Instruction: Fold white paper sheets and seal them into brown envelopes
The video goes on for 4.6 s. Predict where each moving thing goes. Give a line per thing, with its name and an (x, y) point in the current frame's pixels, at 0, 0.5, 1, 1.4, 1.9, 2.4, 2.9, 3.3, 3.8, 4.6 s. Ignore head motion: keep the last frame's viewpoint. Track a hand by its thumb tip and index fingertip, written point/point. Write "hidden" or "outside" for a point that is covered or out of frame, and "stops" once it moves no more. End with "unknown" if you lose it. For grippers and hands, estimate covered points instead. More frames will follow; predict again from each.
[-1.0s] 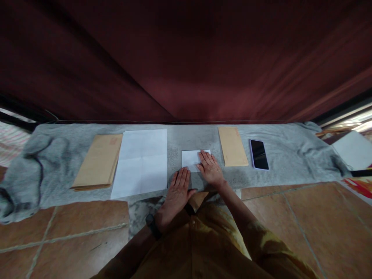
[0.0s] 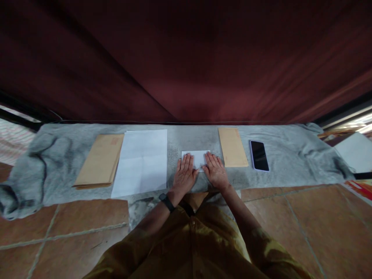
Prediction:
brown envelope: (101, 159) (101, 159) (101, 159) (101, 159) (98, 162) (33, 158) (144, 163) (162, 168) (169, 170) (167, 185)
left hand: (196, 171)/(193, 157) (177, 170)/(172, 157) (109, 172)/(87, 171) (113, 172)/(96, 169) (104, 172)/(78, 167) (50, 175)/(46, 178) (161, 176)/(155, 174) (167, 177)/(163, 176) (176, 192)/(174, 198) (171, 201)/(176, 171)
right hand: (203, 168)/(205, 156) (204, 168)/(205, 156) (206, 167)/(210, 155) (207, 167)/(209, 157) (206, 167)/(208, 157) (208, 166)/(209, 156) (184, 173)/(181, 165) (180, 180)/(177, 175) (184, 176)/(182, 173) (185, 185)/(183, 184)

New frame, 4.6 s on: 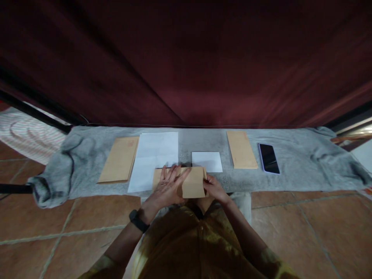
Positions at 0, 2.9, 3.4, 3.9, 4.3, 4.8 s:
brown envelope: (180, 182) (191, 187) (189, 185) (184, 177) (178, 173) (179, 173)
left hand: (182, 199)/(188, 170) (193, 202)/(205, 179) (190, 196)/(203, 176) (184, 189)/(193, 164) (181, 186)/(188, 161) (178, 185)/(188, 161)

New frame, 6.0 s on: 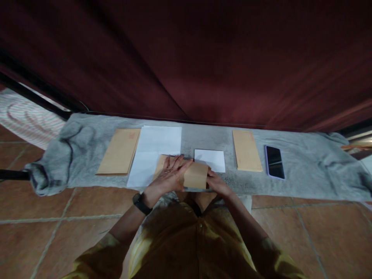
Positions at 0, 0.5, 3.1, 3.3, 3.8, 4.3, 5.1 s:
right hand: (199, 176)/(194, 172) (196, 179)/(192, 177) (196, 173)/(191, 174) (199, 176)/(196, 172) (209, 176)/(206, 171) (213, 176)/(209, 172) (238, 165)/(243, 160)

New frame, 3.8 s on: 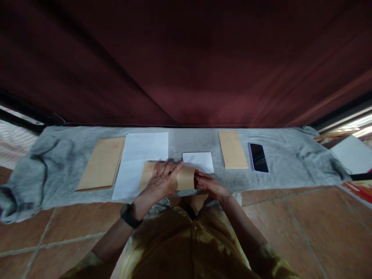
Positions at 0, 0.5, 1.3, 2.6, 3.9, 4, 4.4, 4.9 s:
folded white paper: (198, 162) (198, 162) (198, 162) (197, 162) (213, 167) stops
left hand: (172, 190)/(181, 164) (172, 191)/(180, 164) (174, 192)/(181, 165) (170, 186)/(172, 159) stops
right hand: (197, 179)/(194, 174) (200, 178)/(197, 174) (226, 165)/(230, 159) (206, 166)/(212, 163) (230, 169)/(229, 170) (228, 170)/(226, 171) (227, 171)/(222, 169) (224, 166)/(219, 166)

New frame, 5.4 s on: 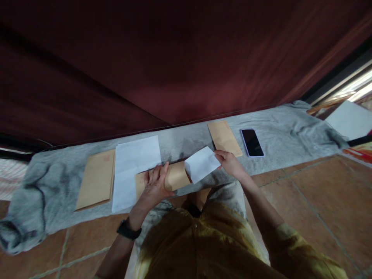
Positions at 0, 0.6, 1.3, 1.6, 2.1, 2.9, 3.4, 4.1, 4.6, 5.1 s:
folded white paper: (202, 164) (202, 168) (201, 171) (199, 171) (198, 172) (196, 171) hidden hidden hidden hidden
brown envelope: (163, 181) (163, 182) (165, 182) (166, 182) (168, 180) (171, 180) stops
left hand: (172, 190)/(166, 164) (172, 194)/(169, 165) (172, 195)/(171, 166) (175, 194)/(171, 165) (176, 192)/(174, 164) (177, 192)/(176, 165) unknown
right hand: (215, 156)/(210, 157) (211, 167)/(209, 164) (212, 168)/(212, 168) (209, 170)/(209, 172) (203, 172)/(202, 175) (197, 178)/(197, 185) (196, 179)/(196, 185) (196, 178)/(196, 183) (195, 178)/(197, 179) (200, 177)/(198, 177)

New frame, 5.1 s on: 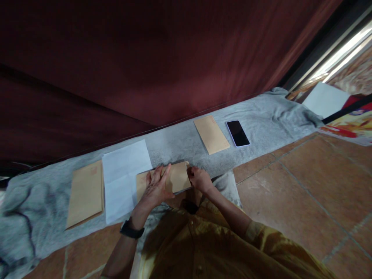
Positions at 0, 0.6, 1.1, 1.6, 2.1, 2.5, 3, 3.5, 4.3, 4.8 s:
brown envelope: (163, 181) (164, 181) (163, 182) (163, 174) (182, 153) stops
left hand: (170, 193)/(168, 166) (177, 193)/(180, 177) (175, 191)/(182, 178) (171, 192)/(181, 176) (181, 182)/(183, 171) (181, 177)/(182, 173) (179, 174)/(181, 174) (179, 175)/(181, 171) (190, 186)/(192, 173) (187, 187)/(190, 172)
right hand: (191, 175)/(190, 175) (191, 175)/(190, 175) (187, 163)/(185, 162) (187, 163)/(189, 166) (193, 168)/(195, 164) (196, 174)/(194, 168) (197, 169)/(196, 169) (197, 168)/(197, 168) (194, 173)/(191, 169) (190, 186)/(187, 172)

